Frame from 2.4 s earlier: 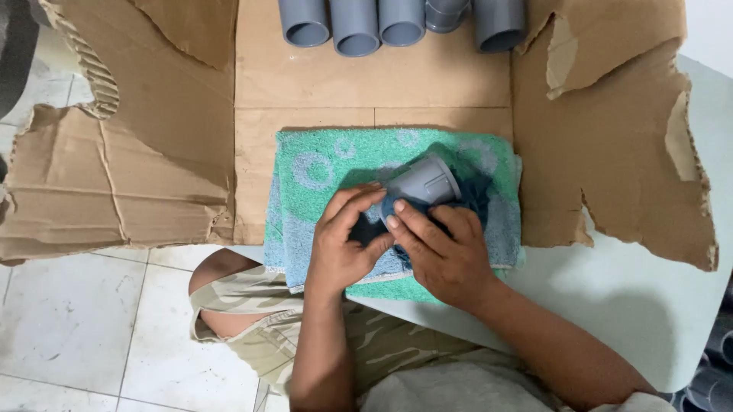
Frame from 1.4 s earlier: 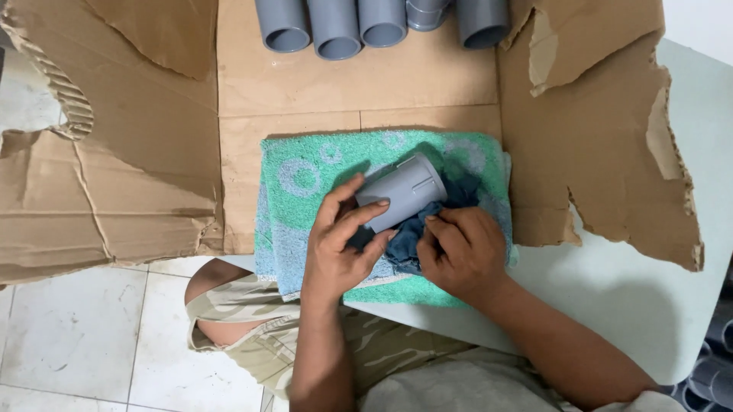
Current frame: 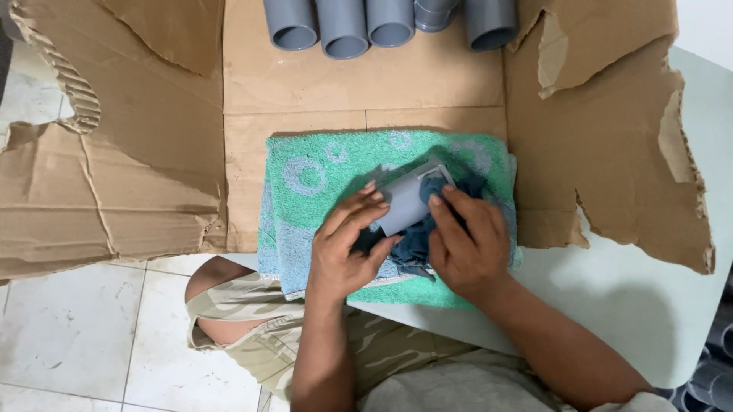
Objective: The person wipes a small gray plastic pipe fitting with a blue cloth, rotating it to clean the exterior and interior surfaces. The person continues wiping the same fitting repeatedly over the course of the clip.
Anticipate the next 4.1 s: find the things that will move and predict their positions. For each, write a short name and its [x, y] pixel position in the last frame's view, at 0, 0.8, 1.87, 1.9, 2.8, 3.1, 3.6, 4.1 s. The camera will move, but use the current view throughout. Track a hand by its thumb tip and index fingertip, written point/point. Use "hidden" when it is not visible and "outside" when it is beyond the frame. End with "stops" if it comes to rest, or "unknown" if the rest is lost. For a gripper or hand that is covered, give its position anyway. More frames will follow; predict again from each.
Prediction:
dark blue cloth: [436, 222] [447, 215] [441, 218] [440, 217] [442, 220] [444, 204] [442, 214] [446, 213]
left hand: [398, 237]/[384, 208] [390, 236]/[380, 199] [402, 239]/[393, 203] [402, 239]/[393, 204] [402, 237]/[397, 209] [398, 239]/[374, 188] [399, 239]/[385, 201] [400, 239]/[384, 199]
right hand: [442, 220]/[434, 197] [402, 256]/[388, 233] [436, 238]/[441, 209] [434, 235]/[440, 205] [433, 240]/[443, 206] [401, 232]/[400, 196] [408, 246]/[433, 200] [392, 264]/[419, 209]

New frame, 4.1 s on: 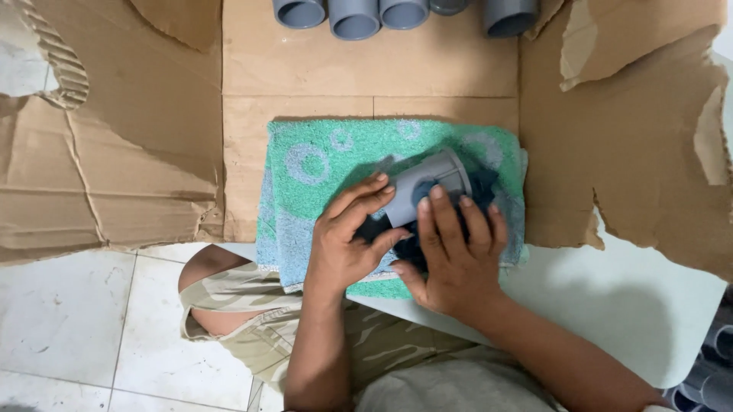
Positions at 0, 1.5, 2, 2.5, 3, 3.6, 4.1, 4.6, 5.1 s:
left hand: [405, 234]/[390, 193] [405, 235]/[391, 202] [407, 236]/[401, 206] [411, 237]/[397, 211] [410, 234]/[396, 209] [408, 235]/[397, 212] stops
right hand: [396, 260]/[426, 204] [387, 259]/[404, 205] [416, 233]/[442, 179] [430, 263]/[451, 212] [430, 250]/[448, 199] [414, 250]/[428, 193] [430, 270]/[444, 215] [438, 251]/[450, 207] [424, 232]/[440, 177]

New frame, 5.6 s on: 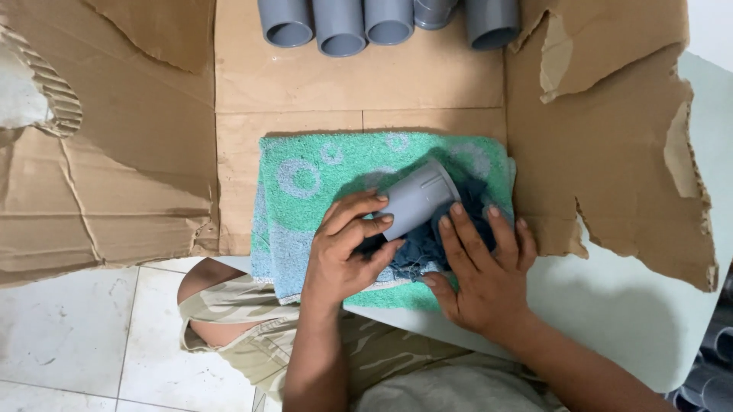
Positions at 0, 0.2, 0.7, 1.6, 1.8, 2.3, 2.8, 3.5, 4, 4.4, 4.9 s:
dark blue cloth: [440, 230] [440, 224] [442, 225] [441, 220] [446, 220] [445, 223] [447, 221] [444, 220] [449, 218] [448, 220] [444, 221]
left hand: [399, 243]/[386, 223] [397, 243]/[388, 227] [394, 240]/[379, 206] [401, 241]/[384, 202] [392, 238]/[384, 203] [390, 242]/[383, 204] [394, 240]/[383, 205] [403, 244]/[383, 205] [397, 240]/[384, 208] [393, 240]/[375, 196] [401, 241]/[388, 208]
right hand: [426, 272]/[446, 220] [414, 246]/[433, 192] [380, 297]/[391, 242] [417, 245]/[436, 195] [380, 280]/[397, 228] [376, 293]/[387, 240] [384, 279]/[392, 236] [406, 255]/[440, 207] [389, 279]/[399, 232] [391, 279]/[397, 234] [414, 250]/[435, 202]

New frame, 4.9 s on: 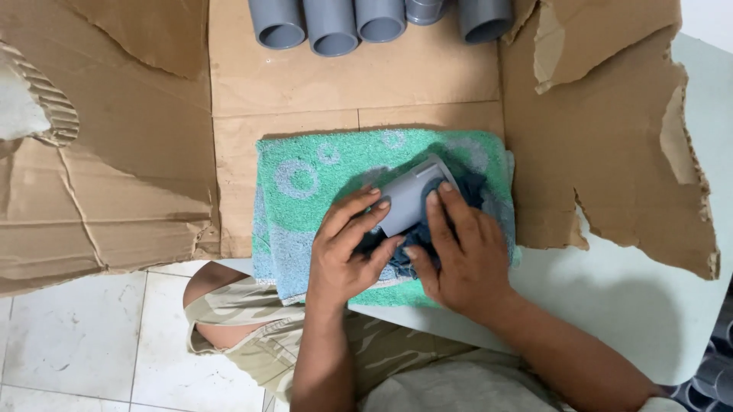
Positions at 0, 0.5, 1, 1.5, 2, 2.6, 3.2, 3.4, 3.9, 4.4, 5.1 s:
left hand: [399, 239]/[385, 206] [392, 237]/[384, 205] [398, 239]/[382, 203] [398, 241]/[384, 206] [397, 242]/[386, 209] [396, 242]/[384, 207] [396, 242]/[387, 208] [391, 241]/[387, 208] [391, 238]/[384, 208] [387, 244]/[386, 212] [395, 240]/[368, 236]
right hand: [412, 247]/[432, 198] [390, 283]/[395, 230] [406, 256]/[410, 230] [402, 263]/[415, 223] [401, 264]/[414, 224] [402, 263]/[407, 228] [397, 270]/[412, 224] [390, 275]/[400, 226] [406, 260]/[418, 227] [398, 270]/[400, 231] [451, 221]/[454, 204]

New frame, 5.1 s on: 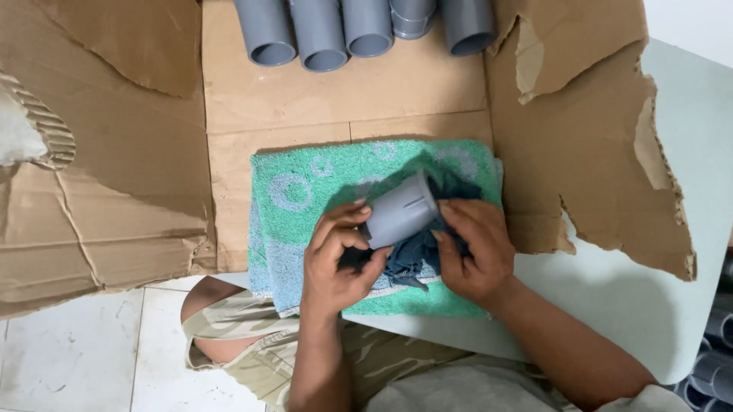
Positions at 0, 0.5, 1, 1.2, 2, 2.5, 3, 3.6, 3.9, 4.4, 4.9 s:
small gray plastic pipe fitting: [399, 212] [394, 229] [404, 227] stops
dark blue cloth: [431, 233] [438, 226] [446, 224] [448, 223] [448, 221] [446, 224] [444, 220] stops
left hand: [389, 247]/[362, 244] [396, 265]/[372, 209] [398, 258]/[395, 227] [409, 253]/[387, 222] [421, 270]/[390, 233] [409, 260]/[391, 241] [421, 266]/[398, 257] [414, 255]/[393, 236] [397, 249]/[388, 229] [405, 264]/[397, 257] [406, 266]/[395, 261]
right hand: [443, 227]/[445, 209] [442, 248]/[426, 239] [441, 243]/[432, 229] [448, 235]/[436, 228] [453, 247]/[431, 241] [443, 264]/[421, 254] [437, 258]/[422, 241] [443, 256]/[425, 247] [444, 249]/[431, 243] [443, 254]/[437, 253] [444, 257]/[435, 254]

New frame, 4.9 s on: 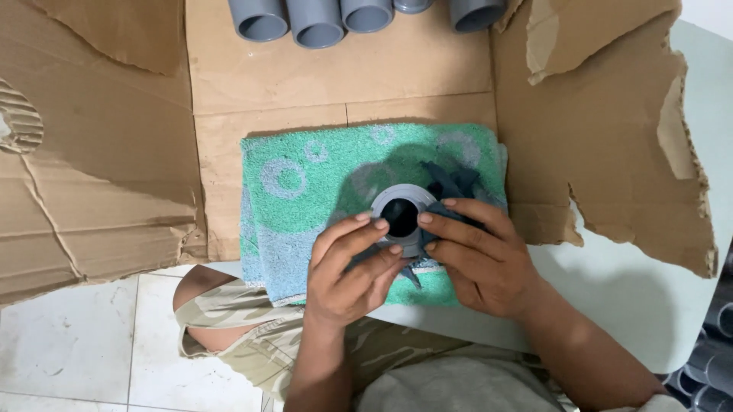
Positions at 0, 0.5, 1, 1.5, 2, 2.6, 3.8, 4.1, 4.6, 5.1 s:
left hand: [405, 258]/[393, 254] [399, 250]/[390, 250] [419, 259]/[409, 260] [413, 251]/[402, 254] [409, 251]/[404, 256] [413, 250]/[408, 253] [419, 258]/[402, 251] [418, 257]/[402, 252] [419, 261]/[406, 250] [411, 257]/[404, 256]
right hand: [444, 250]/[436, 247] [440, 249]/[435, 246] [443, 245]/[435, 238] [443, 244]/[440, 241] [450, 234]/[448, 227] [435, 264]/[424, 256] [442, 246]/[440, 236] [443, 264]/[434, 252] [444, 257]/[437, 245] [445, 253]/[438, 243]

